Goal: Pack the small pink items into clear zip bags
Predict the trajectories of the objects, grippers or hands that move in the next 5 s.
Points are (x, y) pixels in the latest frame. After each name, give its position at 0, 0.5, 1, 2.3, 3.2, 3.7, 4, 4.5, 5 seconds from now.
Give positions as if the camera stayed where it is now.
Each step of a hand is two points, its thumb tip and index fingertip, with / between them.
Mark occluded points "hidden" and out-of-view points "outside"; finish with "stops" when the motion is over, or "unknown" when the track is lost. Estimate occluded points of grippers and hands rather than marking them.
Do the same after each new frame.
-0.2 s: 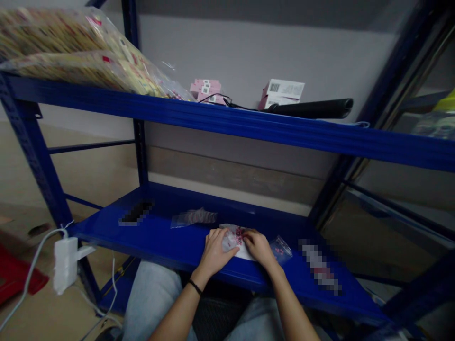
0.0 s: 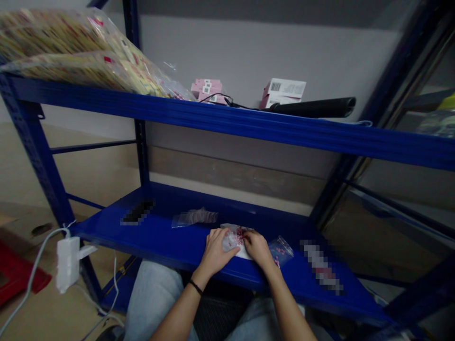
small clear zip bag: (230, 242) (232, 241) (228, 242) (228, 240) (228, 239) (227, 239) (227, 242) (227, 243) (222, 282)
left hand: (238, 249)/(232, 232) (238, 249)/(232, 232) (236, 248)/(231, 232) (235, 246)/(230, 231) (234, 246)/(230, 232) (234, 247)/(230, 233) (231, 247)/(234, 237) (236, 250)/(235, 233) (219, 262)/(222, 266)
right hand: (247, 238)/(242, 238) (247, 235)/(242, 236) (235, 230)/(231, 235) (249, 230)/(246, 233) (250, 235)/(246, 236) (235, 231)/(235, 238) (231, 244)/(228, 248) (235, 241)/(230, 244) (235, 265)/(235, 271)

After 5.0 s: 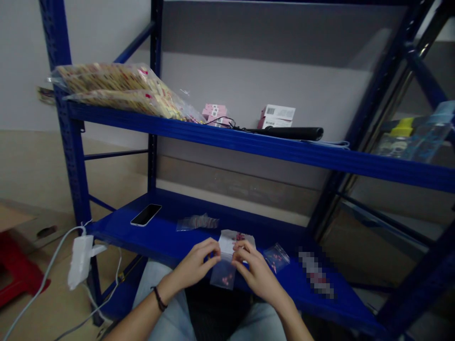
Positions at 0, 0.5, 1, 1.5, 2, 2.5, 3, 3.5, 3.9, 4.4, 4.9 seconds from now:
small clear zip bag: (223, 273) (214, 294) (216, 299) (215, 307) (248, 279) (277, 258) stops
small clear zip bag: hidden hidden hidden hidden hidden hidden (196, 220) (216, 264) (218, 263) (223, 240) (226, 241)
left hand: (221, 257)/(223, 261) (212, 283)/(210, 289) (216, 281)/(214, 288) (216, 290)/(215, 300) (198, 257)/(198, 262) (195, 233)/(194, 217) (200, 231)/(199, 216) (224, 288)/(229, 259) (225, 283)/(229, 262) (229, 244)/(228, 233) (233, 247)/(229, 234)
right hand: (235, 261)/(234, 266) (223, 282)/(224, 287) (224, 282)/(226, 290) (216, 293)/(219, 299) (259, 267)/(261, 277) (287, 262)/(286, 259) (263, 262)/(259, 258) (226, 279)/(217, 278) (235, 276)/(227, 275) (242, 246)/(239, 248) (242, 239)/(239, 241)

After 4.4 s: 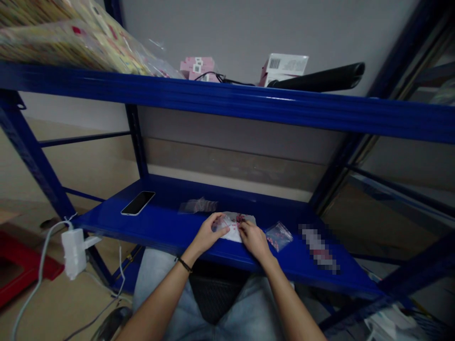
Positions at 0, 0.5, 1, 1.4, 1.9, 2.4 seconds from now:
small clear zip bag: (221, 224) (224, 225) (218, 222) (219, 225) (224, 226) (210, 226)
left hand: (227, 229)/(226, 217) (232, 231)/(227, 218) (225, 222)/(222, 214) (226, 226)/(224, 217) (231, 232)/(228, 220) (207, 215)/(215, 213)
right hand: (242, 228)/(239, 230) (241, 222)/(239, 224) (242, 225)/(239, 226) (238, 226)/(236, 229) (235, 214)/(233, 220) (235, 228)/(232, 230)

